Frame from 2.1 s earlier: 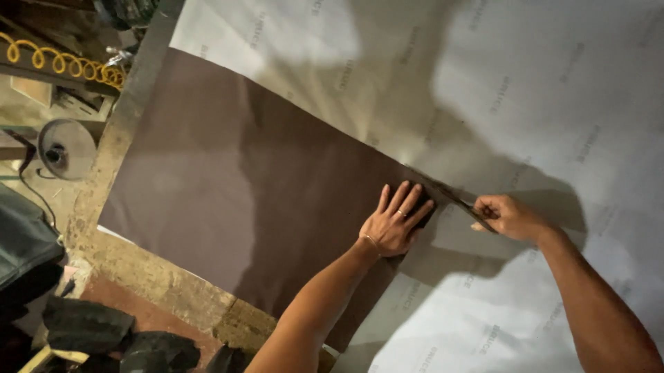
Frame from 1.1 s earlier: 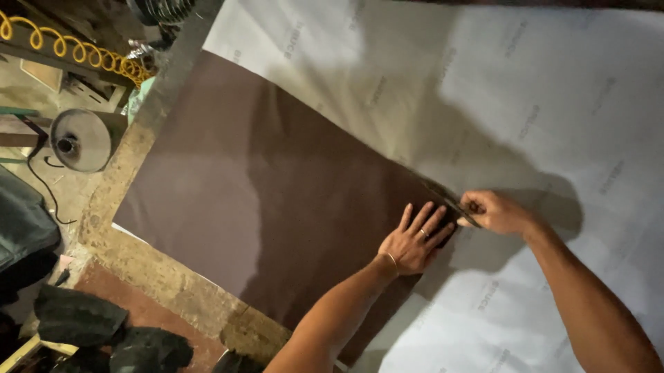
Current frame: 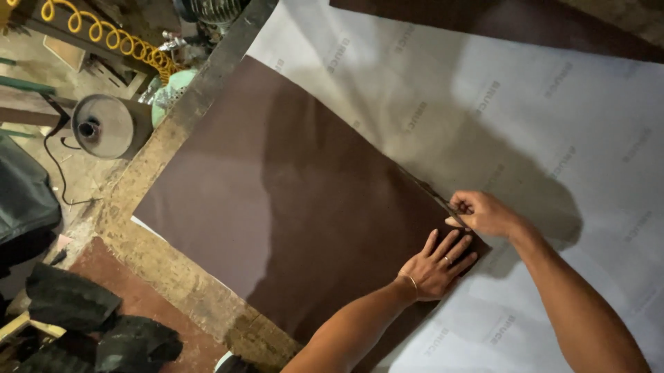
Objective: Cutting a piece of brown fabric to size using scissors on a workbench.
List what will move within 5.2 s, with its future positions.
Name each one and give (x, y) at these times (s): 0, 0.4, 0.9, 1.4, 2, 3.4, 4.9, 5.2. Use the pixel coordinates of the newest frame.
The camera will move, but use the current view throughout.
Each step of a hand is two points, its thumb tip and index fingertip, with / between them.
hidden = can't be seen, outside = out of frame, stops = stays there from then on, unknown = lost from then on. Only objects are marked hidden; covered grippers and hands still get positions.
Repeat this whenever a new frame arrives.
metal scissors: (444, 205) (434, 194) (406, 174) (393, 164) (362, 138) (311, 100) outside outside
left hand: (458, 278)/(475, 257) (464, 276)/(475, 252) (448, 266)/(469, 250) (449, 272)/(460, 257) (449, 271)/(463, 256) (446, 275)/(463, 257) (341, 321)/(347, 312) (343, 372)/(343, 366)
right hand: (448, 220)/(454, 215) (435, 211)/(445, 207) (409, 192)/(422, 189) (394, 179)/(406, 175) (367, 156)/(378, 152) (316, 114)/(327, 109) outside outside

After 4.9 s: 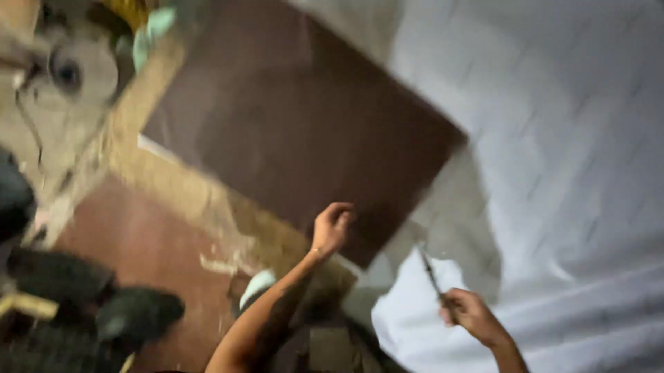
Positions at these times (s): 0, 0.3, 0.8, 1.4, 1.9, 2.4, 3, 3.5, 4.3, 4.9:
metal scissors: (434, 282) (410, 305) (401, 293) (397, 290) (387, 281) (377, 275) (368, 270) (376, 279) (313, 239) (311, 235)
thin white fabric sliver: hidden (350, 263) (356, 266) (357, 263) (357, 259) (353, 255) (355, 253) (250, 251) (99, 248) (99, 248)
left hand: (350, 215)/(354, 208) (351, 276)/(350, 273) (358, 270)/(358, 272) (362, 270)/(362, 271) (363, 272)/(364, 273) (365, 274)/(365, 276) (366, 275)/(365, 277) (224, 297)/(225, 297) (265, 201)/(266, 200) (257, 199)/(259, 198)
right hand: (449, 307)/(445, 304) (427, 332)/(430, 326) (412, 312)/(415, 304) (407, 308)/(410, 300) (400, 301)/(403, 295) (390, 294)/(395, 287) (374, 285)/(378, 278) (383, 296)/(387, 290) (317, 255)/(321, 246) (314, 249)/(318, 242)

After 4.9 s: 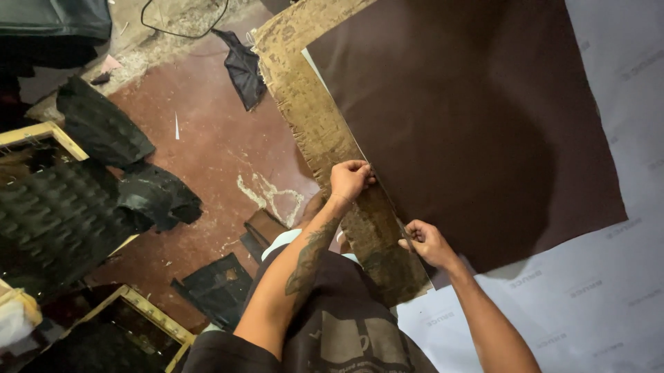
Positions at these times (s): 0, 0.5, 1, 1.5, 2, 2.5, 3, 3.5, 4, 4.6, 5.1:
metal scissors: (400, 226) (400, 225) (403, 247) (399, 229) (395, 214) (392, 208) (388, 199) (386, 186) (388, 210) (374, 176) (365, 156)
long white fabric strip: (351, 135) (353, 138) (356, 145) (360, 152) (364, 158) (369, 171) (366, 171) (363, 166) (336, 158) (325, 83) (320, 70)
left hand: (369, 166)/(369, 165) (367, 170)/(368, 168) (370, 175)/(369, 171) (375, 177)/(373, 174) (370, 178)/(371, 177) (366, 178)/(367, 178) (361, 180)/(362, 179) (358, 183)/(361, 181) (317, 172)/(320, 179) (331, 106)/(332, 105) (327, 84)/(331, 87)
right hand: (399, 242)/(404, 236) (399, 240)/(404, 235) (401, 264)/(405, 259) (397, 242)/(401, 238) (395, 230)/(399, 225) (390, 222)/(396, 218) (388, 215)/(393, 212) (384, 199)/(389, 196) (389, 224)/(393, 219) (374, 194)/(380, 191) (363, 168)/(368, 166)

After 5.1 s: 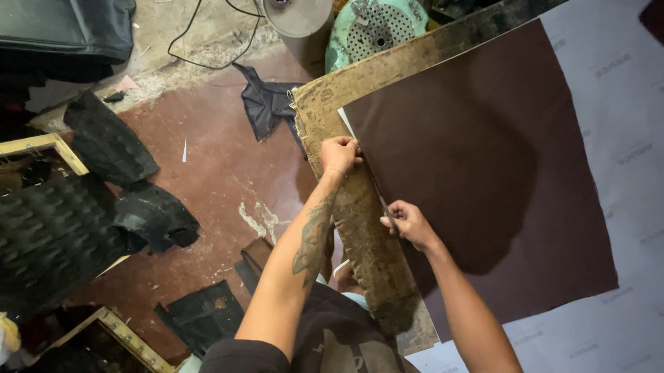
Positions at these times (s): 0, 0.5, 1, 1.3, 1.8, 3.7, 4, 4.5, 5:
metal scissors: (386, 209) (384, 204) (383, 200) (382, 199) (380, 191) (517, 362) (510, 366) (510, 366) hidden
dark brown leatherette panel with white backing: (485, 179) (485, 179) (485, 179) (485, 179) (485, 179) (490, 189) (470, 187) (491, 201) outside
left hand: (355, 139)/(357, 141) (357, 142)/(359, 141) (355, 143)/(358, 142) (354, 140)/(358, 141) (351, 141)/(356, 141) (364, 109)/(353, 88) (364, 107)/(353, 90) (404, 116)/(397, 101) outside
right hand: (382, 220)/(386, 217) (380, 217)/(385, 214) (380, 213)/(384, 211) (380, 213)/(385, 211) (378, 205)/(384, 203) (491, 359)/(492, 369) (466, 320)/(481, 330) (489, 297)/(493, 300) outside

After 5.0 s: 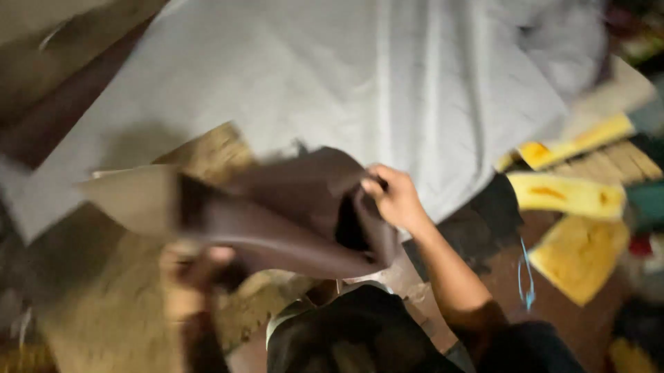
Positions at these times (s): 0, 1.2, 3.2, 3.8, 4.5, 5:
dark brown leatherette panel with white backing: (285, 218) outside hidden hidden hidden hidden
left hand: (225, 258)/(211, 266) outside outside (498, 349)/(492, 341) outside outside
right hand: (360, 181)/(368, 181) outside outside outside outside outside

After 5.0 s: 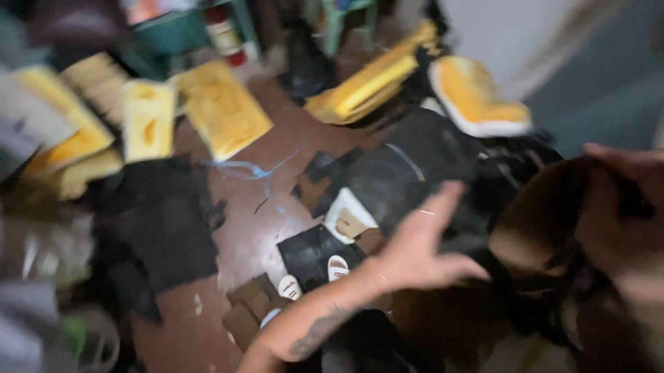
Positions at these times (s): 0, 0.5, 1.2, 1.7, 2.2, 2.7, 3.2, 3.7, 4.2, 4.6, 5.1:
folded tan-brown fabric: (555, 223) (123, 238) outside outside outside outside outside outside outside outside outside
left hand: (473, 273)/(455, 188) outside outside unknown
right hand: (604, 169)/(594, 151) (154, 318)/(80, 274) outside outside outside outside outside outside outside outside outside

